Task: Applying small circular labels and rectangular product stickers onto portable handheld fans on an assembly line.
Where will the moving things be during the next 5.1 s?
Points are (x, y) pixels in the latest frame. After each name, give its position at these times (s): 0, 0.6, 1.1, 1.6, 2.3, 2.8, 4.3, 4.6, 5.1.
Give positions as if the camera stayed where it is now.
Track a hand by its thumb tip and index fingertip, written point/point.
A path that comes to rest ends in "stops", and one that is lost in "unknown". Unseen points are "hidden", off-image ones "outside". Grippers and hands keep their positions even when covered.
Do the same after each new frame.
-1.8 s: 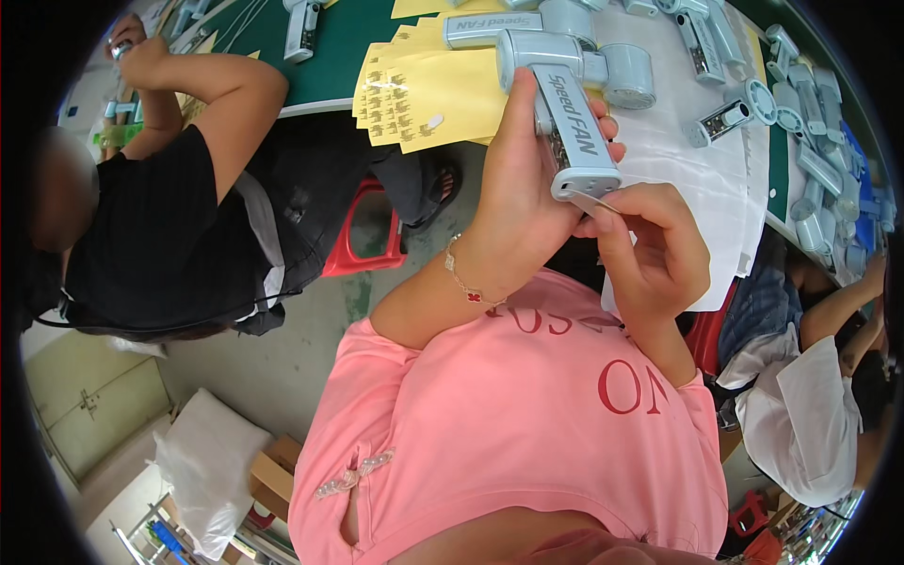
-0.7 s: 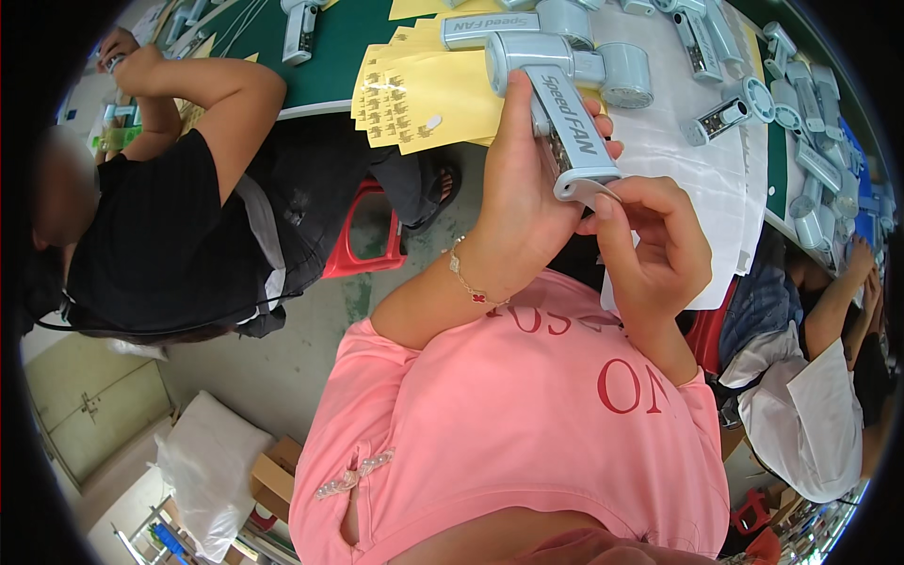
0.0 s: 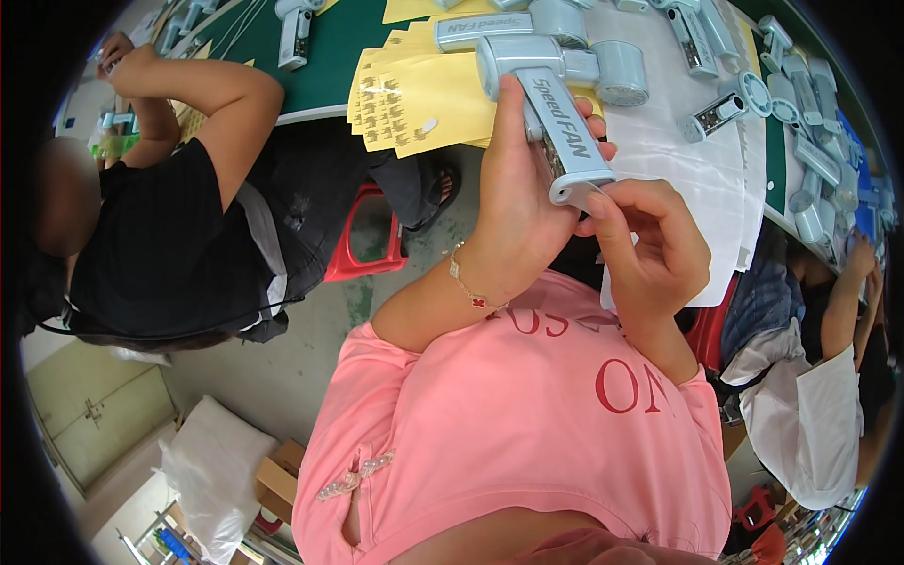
light blue handheld fan: (551, 109) (558, 114) (553, 113) (541, 110) (552, 116) outside (300, 9) stops
small gray notched sticker: (582, 195) (586, 209) (587, 201) (587, 199) (573, 211) hidden hidden hidden hidden
left hand: (492, 75)/(574, 101) (515, 85)/(585, 97) (492, 83)/(575, 105) (486, 83)/(564, 95) (510, 83)/(583, 113) outside outside (571, 92)/(573, 46) (543, 86)/(553, 39)
right hand: (587, 200)/(604, 188) (580, 224)/(603, 215) (585, 206)/(606, 201) (589, 196)/(611, 193) (623, 179)/(616, 158) (702, 201)/(710, 173) (675, 178)/(684, 152) (697, 194)/(703, 186) (747, 235)/(751, 230)

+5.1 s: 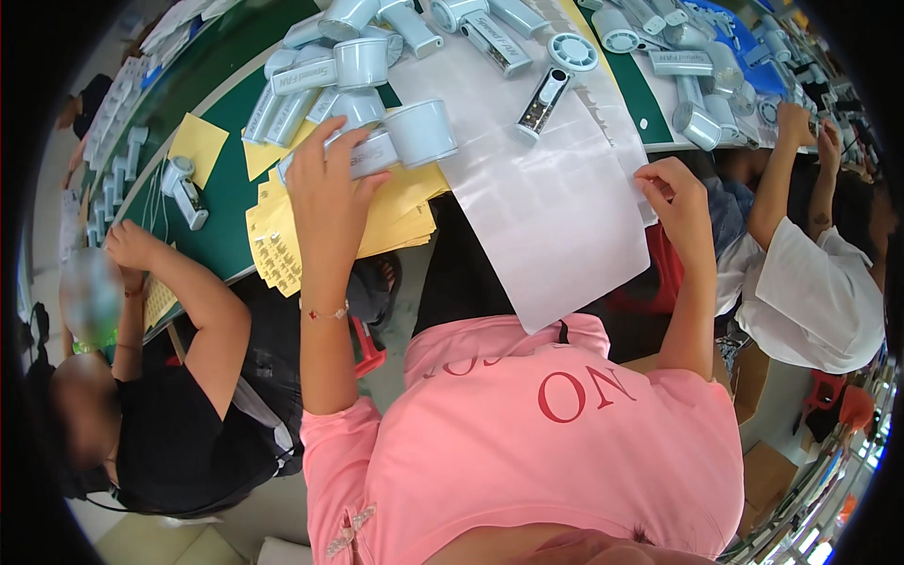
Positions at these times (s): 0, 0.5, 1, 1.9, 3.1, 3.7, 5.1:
light blue handheld fan: (381, 145) (470, 189) (507, 192) (501, 192) (358, 207) stops
large white backing sheet: (544, 177) (557, 189) (548, 168) (513, 141) (525, 149) stops
small gray notched sticker: hidden hidden hidden (602, 164) (481, 313) (435, 300) hidden
left hand: (384, 175)/(366, 134) (466, 218)/(466, 183) (528, 237)/(482, 186) (515, 224)/(478, 187) (343, 193)/(396, 170) (360, 172)/(396, 154) (355, 179)/(395, 167)
right hand: (645, 185)/(647, 177) (633, 213)/(641, 191) (551, 244)/(540, 222) (620, 186)/(613, 177) (492, 312)/(489, 300) (458, 302)/(449, 287) unknown

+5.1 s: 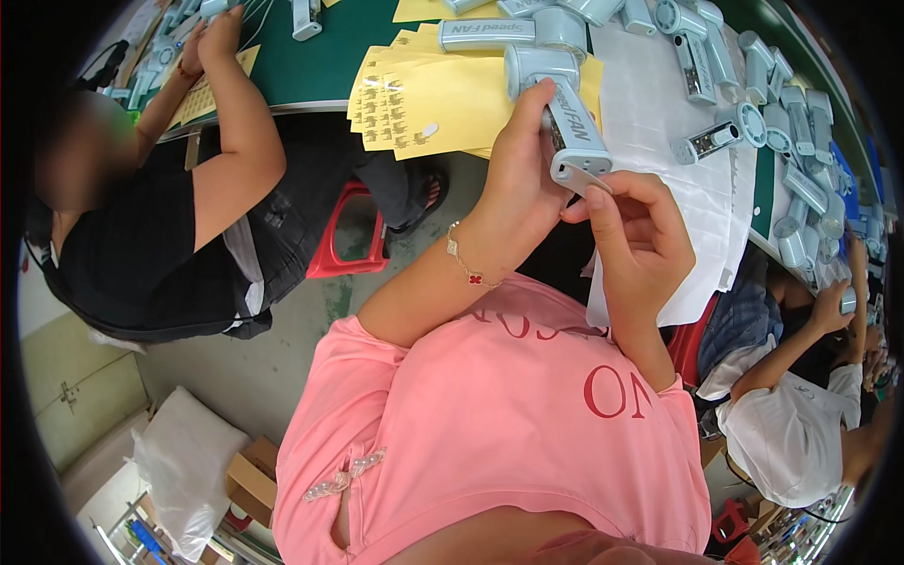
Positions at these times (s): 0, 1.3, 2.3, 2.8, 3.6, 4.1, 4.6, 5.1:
light blue handheld fan: (562, 113) (564, 114) (563, 116) (564, 118) (563, 118) (544, 116) outside outside
left hand: (544, 82)/(577, 99) (547, 86)/(581, 102) (545, 87)/(576, 102) (547, 90)/(577, 103) (547, 92)/(581, 110) (524, 89)/(555, 97) outside/(345, 7) (469, 15)/outside

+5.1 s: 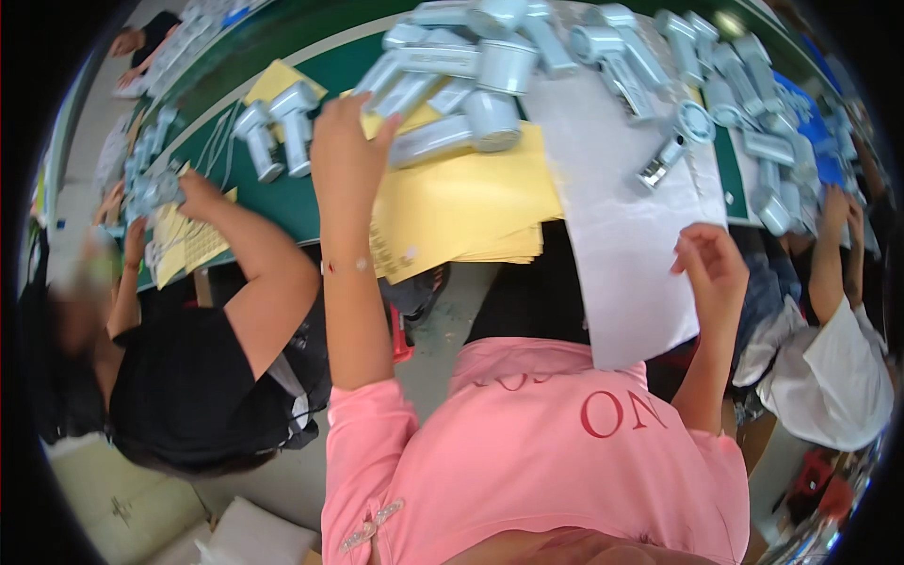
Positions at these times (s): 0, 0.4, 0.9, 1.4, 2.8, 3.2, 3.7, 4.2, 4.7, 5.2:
light blue handheld fan: (459, 131) (431, 131) (416, 167) (415, 156) (441, 145) (440, 146) (436, 143) (439, 137) (409, 129) (465, 221)
light blue handheld fan: (616, 73) (616, 73) (598, 62) (646, 98) (661, 106) stops
small gray notched sticker: hidden hidden hidden hidden hidden hidden hidden (541, 100) (556, 180) (569, 318)
left hand: (400, 122)/(366, 93) (414, 153)/(397, 117) (440, 179)/(431, 161) (433, 160)/(430, 156) (467, 168)/(430, 158) (466, 168)/(432, 159) (466, 164)/(431, 156) (470, 162)/(431, 155) (446, 163)/(403, 143) (437, 206)/(501, 203)
right hand: (681, 244)/(682, 228) (687, 188)/(689, 178) (601, 95)/(617, 71) (665, 124)/(667, 92) (554, 72)/(539, 50) (547, 108)/(539, 91) (545, 106)/(533, 94) (553, 110)/(547, 96) (665, 200)/(663, 190) (574, 325)/(575, 310)

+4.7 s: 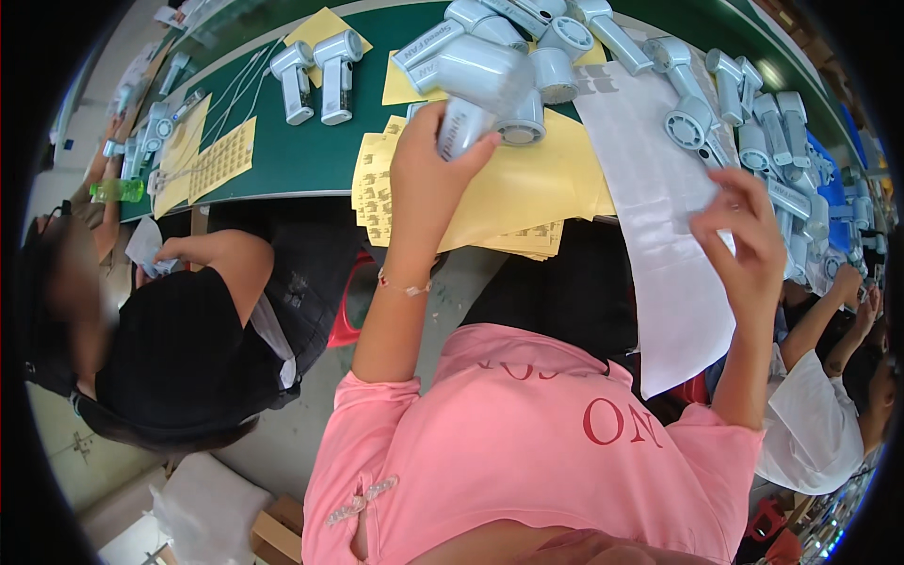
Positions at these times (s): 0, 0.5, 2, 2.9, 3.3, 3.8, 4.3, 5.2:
light blue handheld fan: (473, 99) (515, 198) (448, 188) (454, 167) (447, 187) (478, 178) (408, 255) (521, 195)
small gray notched sticker: (598, 184) (592, 316) (501, 95) (525, 177) (555, 247) (588, 327) (587, 327) (566, 280)
left hand: (498, 141)/(457, 112) (489, 179)/(546, 193) (452, 181)/(470, 175) (459, 155)/(485, 168) (422, 173)/(483, 179) (440, 150)/(508, 158) (376, 248)/(427, 233) (491, 166)/(549, 181)
right hand: (699, 227)/(700, 217) (596, 324)/(600, 310) (513, 84)/(505, 79) (541, 169)/(532, 165) (569, 242)/(563, 219) (594, 323)/(600, 314) (597, 326)/(602, 302) (578, 294)/(580, 275)

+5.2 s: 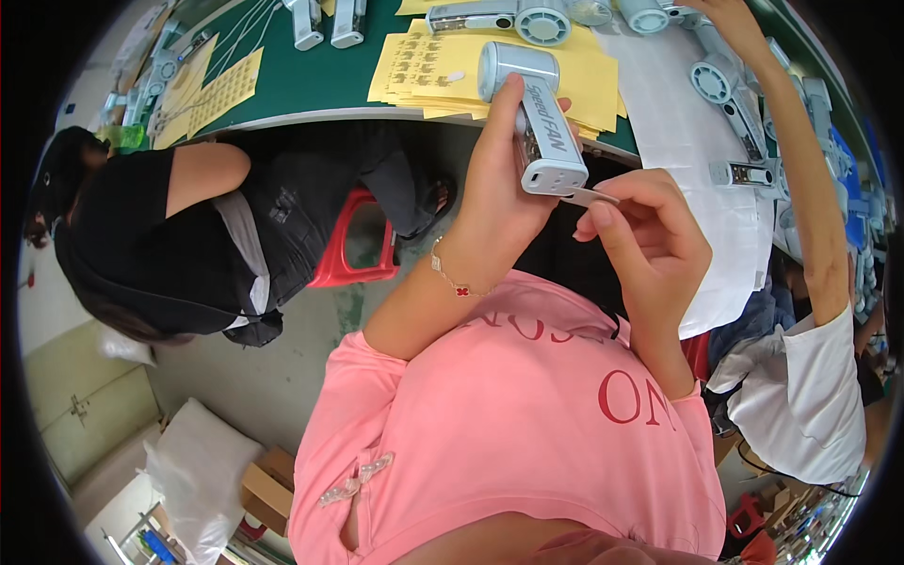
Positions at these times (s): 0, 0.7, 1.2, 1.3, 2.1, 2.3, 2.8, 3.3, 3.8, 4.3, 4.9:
light blue handheld fan: (538, 113) (546, 122) (538, 126) (547, 126) (543, 120) (545, 119) (558, 118) (538, 108) stops
small gray notched sticker: (585, 196) (571, 192) (565, 189) (573, 187) (576, 182) (581, 183) (585, 202) (584, 193) (581, 191) (581, 190) (582, 183)
left hand: (507, 78)/(569, 105) (512, 83)/(573, 109) (509, 89)/(569, 112) (514, 90)/(572, 112) (511, 89)/(574, 109) (510, 87)/(574, 106) (522, 83)/(587, 105) (494, 73)/(566, 90) (507, 76)/(575, 95) stops
right hand: (598, 214)/(601, 192) (583, 205)/(587, 185) (582, 200)/(586, 181) (582, 199)/(585, 180) (585, 195)/(592, 178) (590, 193)/(596, 177) (593, 216)/(602, 200) (598, 204)/(605, 183) (587, 202)/(598, 178) stops

